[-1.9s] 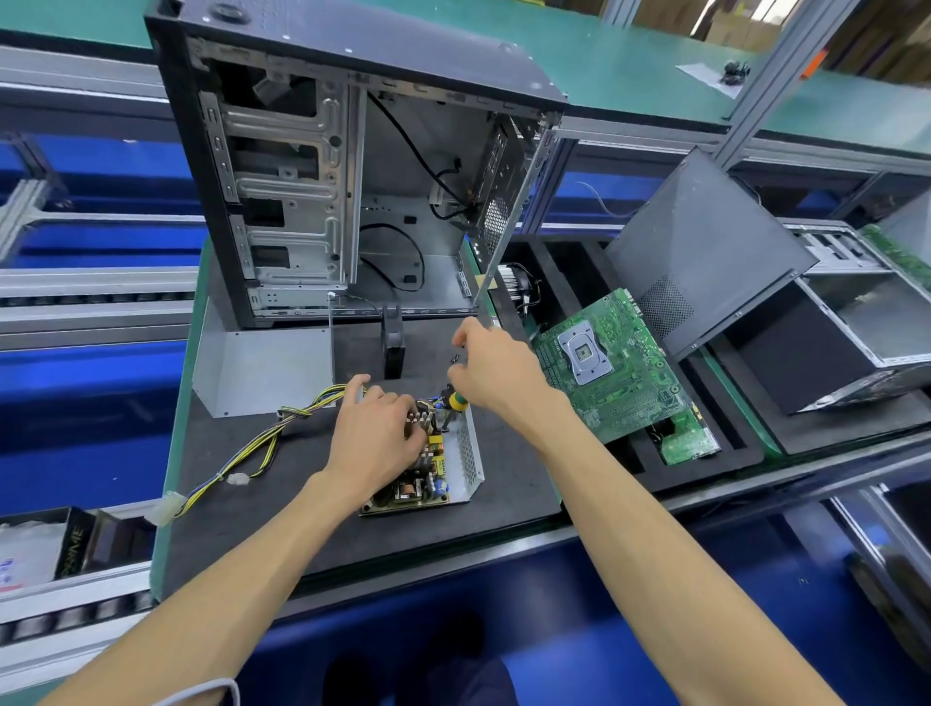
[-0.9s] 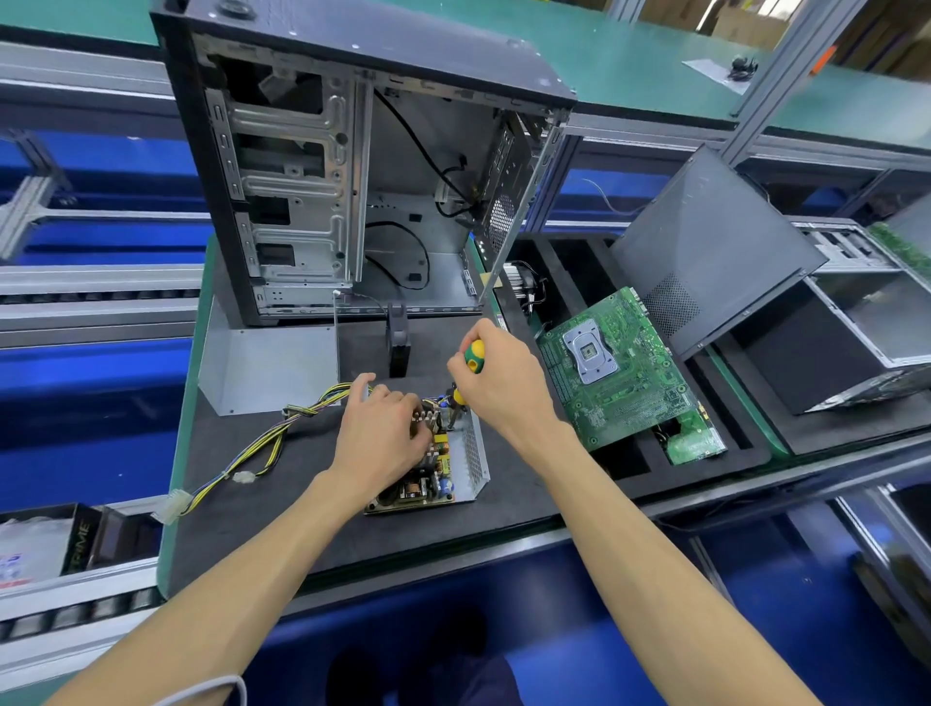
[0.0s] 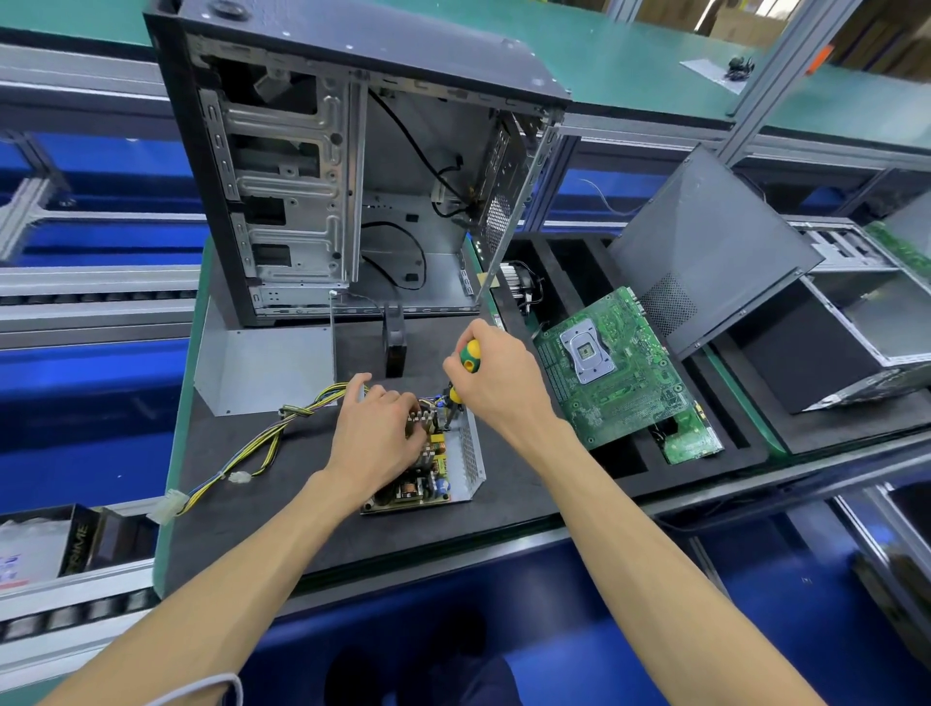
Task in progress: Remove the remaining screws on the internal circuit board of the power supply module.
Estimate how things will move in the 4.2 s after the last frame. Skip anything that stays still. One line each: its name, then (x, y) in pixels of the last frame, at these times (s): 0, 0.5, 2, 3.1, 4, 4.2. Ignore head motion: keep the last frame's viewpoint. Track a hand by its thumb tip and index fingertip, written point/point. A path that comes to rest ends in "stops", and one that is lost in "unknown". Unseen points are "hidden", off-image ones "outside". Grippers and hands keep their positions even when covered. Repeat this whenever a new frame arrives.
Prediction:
green and yellow screwdriver: (458, 387) (456, 391) (457, 392) (491, 408) (481, 455) (482, 453)
left hand: (416, 421)/(403, 426) (415, 421)/(403, 423) (414, 422)/(403, 426) (433, 404)/(436, 403) (441, 417)/(433, 413) (436, 418)/(433, 414)
right hand: (453, 354)/(465, 358) (449, 361)/(459, 361) (453, 367)/(457, 354) (507, 323)/(507, 338) (494, 386)/(485, 394) (497, 385)/(487, 392)

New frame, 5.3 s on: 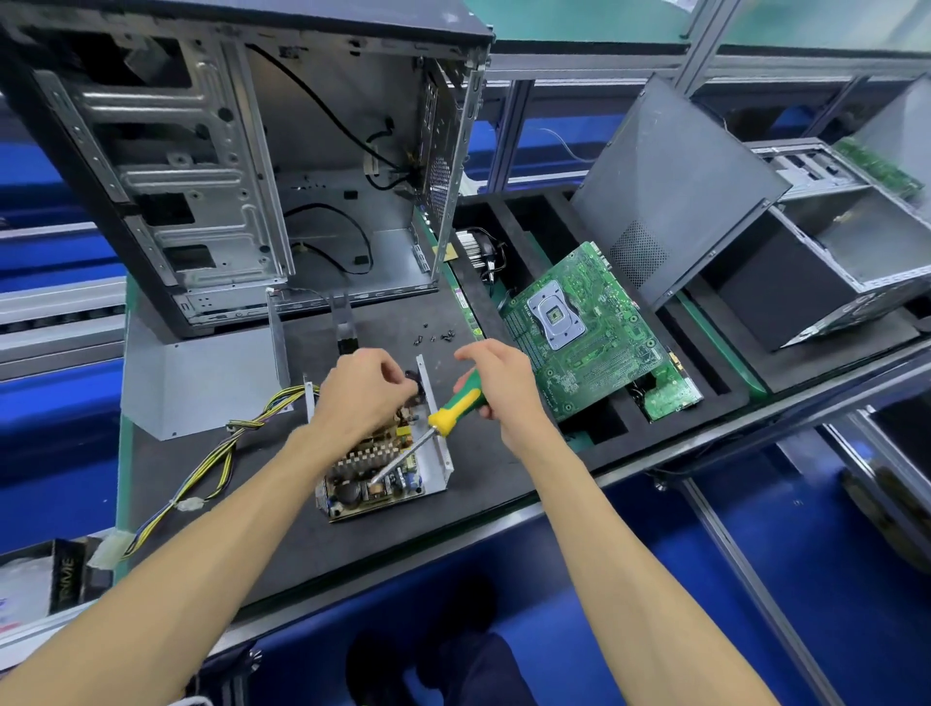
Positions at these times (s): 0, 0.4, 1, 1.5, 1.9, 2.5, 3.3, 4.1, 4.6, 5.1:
green and yellow screwdriver: (445, 419) (472, 360) (488, 360) (416, 321) (454, 322) (442, 335) (405, 337) (394, 343) (389, 341) (403, 350)
left hand: (407, 384)/(404, 391) (405, 322)/(412, 327) (423, 344)/(430, 348) (395, 322)/(414, 321) (398, 386)/(389, 369) (386, 379)/(391, 362) (395, 407)/(365, 407) (393, 403)/(362, 406) (392, 400)/(362, 403) (392, 413)/(364, 407)
right hand: (466, 356)/(455, 358) (497, 339)/(489, 339) (510, 330)/(504, 331) (441, 317)/(449, 317) (454, 319)/(442, 330) (455, 322)/(454, 333) (409, 302)/(409, 302) (384, 312)/(386, 309) (372, 318)/(380, 312) (400, 302)/(419, 311)

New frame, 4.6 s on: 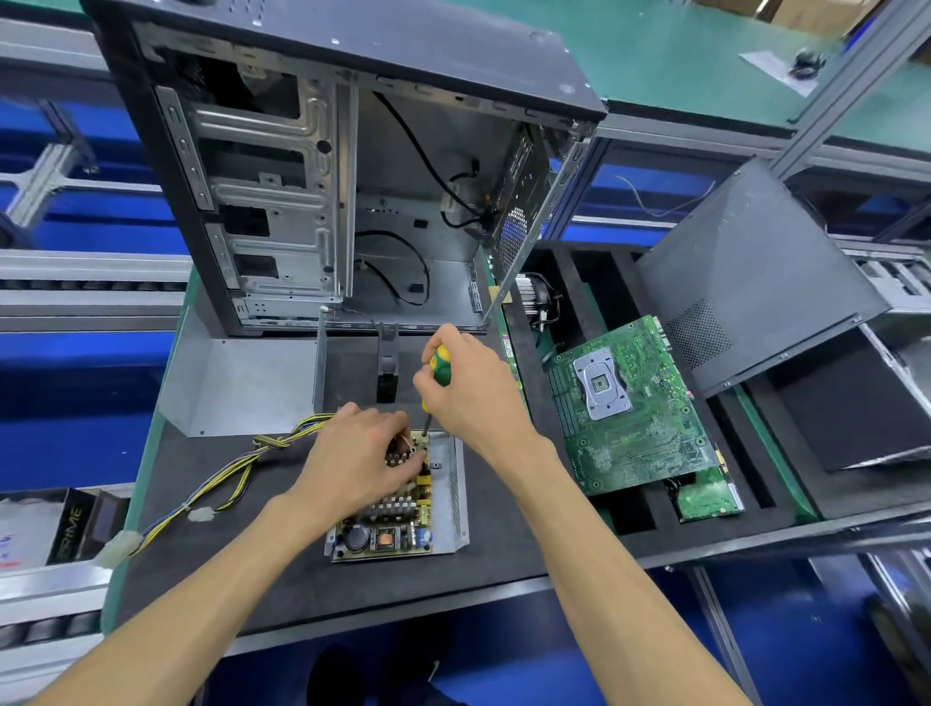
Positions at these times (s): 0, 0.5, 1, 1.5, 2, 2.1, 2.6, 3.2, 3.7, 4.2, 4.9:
green and yellow screwdriver: (433, 393) (444, 402) (435, 402) (441, 403) (441, 403) (443, 403) (442, 402) (435, 414) (445, 412) (444, 400) (448, 407)
left hand: (423, 451)/(393, 449) (419, 461)/(393, 452) (419, 452)/(391, 451) (420, 454)/(391, 451) (422, 451)/(391, 451) (421, 451)/(391, 452) (421, 454)/(394, 452) (426, 450)/(408, 429) (400, 425)/(416, 402) (415, 425)/(407, 426) (394, 428)/(381, 444)
right hand: (422, 367)/(431, 361) (452, 354)/(469, 365) (433, 382)/(452, 375) (442, 378)/(464, 372) (442, 378)/(464, 373) (444, 377)/(466, 373) (436, 365)/(467, 375) (435, 380)/(458, 381) (443, 385)/(471, 387) (427, 395)/(453, 417) (427, 397)/(447, 424)

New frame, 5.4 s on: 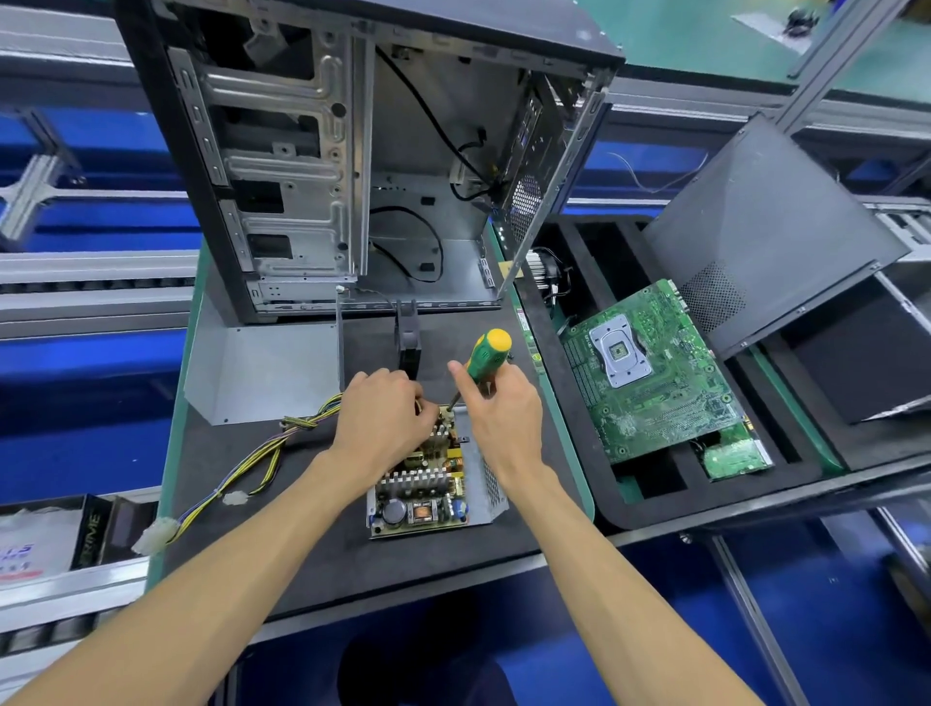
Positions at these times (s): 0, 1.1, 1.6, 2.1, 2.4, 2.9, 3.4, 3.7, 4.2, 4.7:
green and yellow screwdriver: (471, 376) (450, 373) (465, 378) (468, 381) (460, 381) (462, 374) (470, 379) stops
right hand: (455, 365)/(475, 391) (430, 360)/(457, 344) (466, 333)/(477, 336) (475, 324)/(476, 307) (454, 327)/(465, 304) (450, 345)/(453, 307) (473, 334)/(471, 301) (472, 337)/(471, 307) (469, 317)/(482, 310) (454, 351)/(458, 300)

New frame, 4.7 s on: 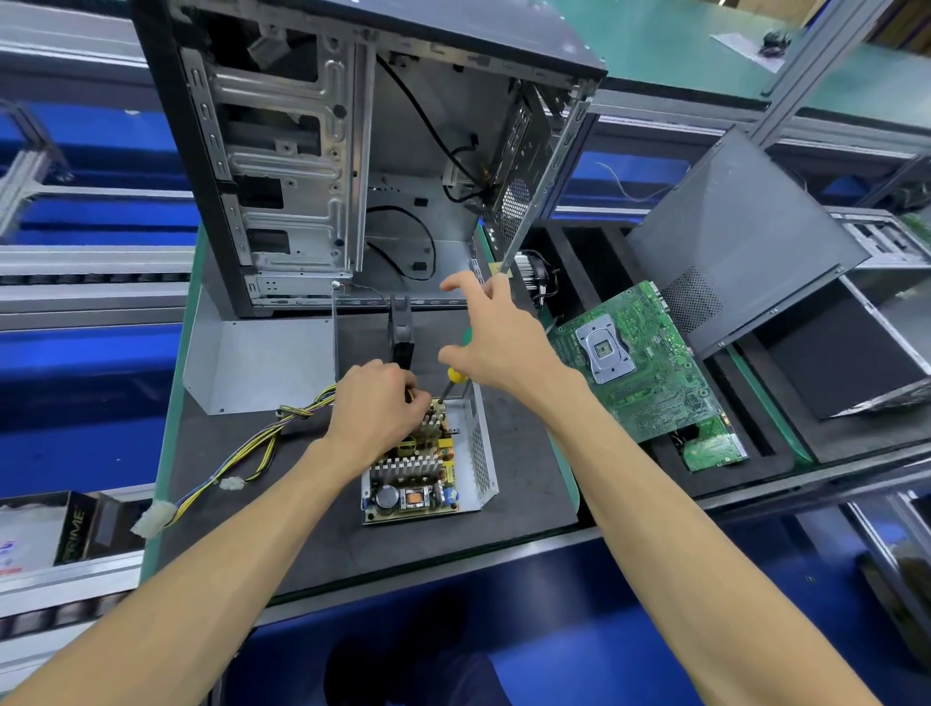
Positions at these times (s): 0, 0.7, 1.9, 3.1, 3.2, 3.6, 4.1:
green and yellow screwdriver: (458, 373) (458, 370) (456, 368) (462, 368) (459, 366) (463, 361) (463, 353)
left hand: (414, 390)/(406, 404) (415, 391)/(405, 406) (416, 390)/(408, 403) (410, 392)/(403, 406) (410, 392)/(403, 405) (426, 392)/(435, 388) (424, 393)/(443, 392)
right hand: (446, 342)/(450, 294) (450, 319)/(462, 298) (451, 329)/(451, 297) (466, 327)/(454, 303) (451, 339)/(441, 298) (444, 327)/(437, 297) (452, 331)/(442, 295)

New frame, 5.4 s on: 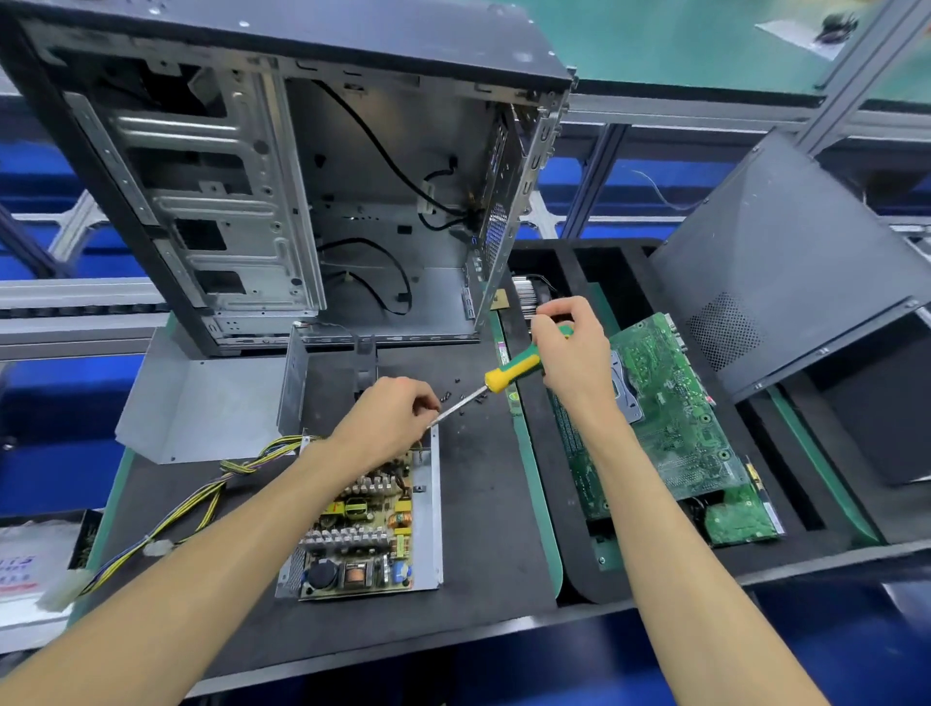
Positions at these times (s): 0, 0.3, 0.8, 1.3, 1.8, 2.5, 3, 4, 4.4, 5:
green and yellow screwdriver: (499, 378) (503, 386) (462, 330) (428, 417) (424, 424) (419, 410) (414, 494) (408, 585) stops
left hand: (430, 408)/(438, 412) (433, 410)/(442, 414) (403, 401)/(421, 406) (386, 477)/(365, 452) (372, 473)/(348, 469) (392, 547)/(378, 497) (381, 612)/(367, 527) (374, 586)/(365, 516) stops
right hand: (535, 321)/(536, 315) (541, 338)/(539, 336) (502, 309)/(503, 319) (422, 339)/(408, 379) (418, 341)/(406, 390) (453, 322)/(419, 364) (469, 410)/(464, 442) (417, 536)/(438, 536) stops

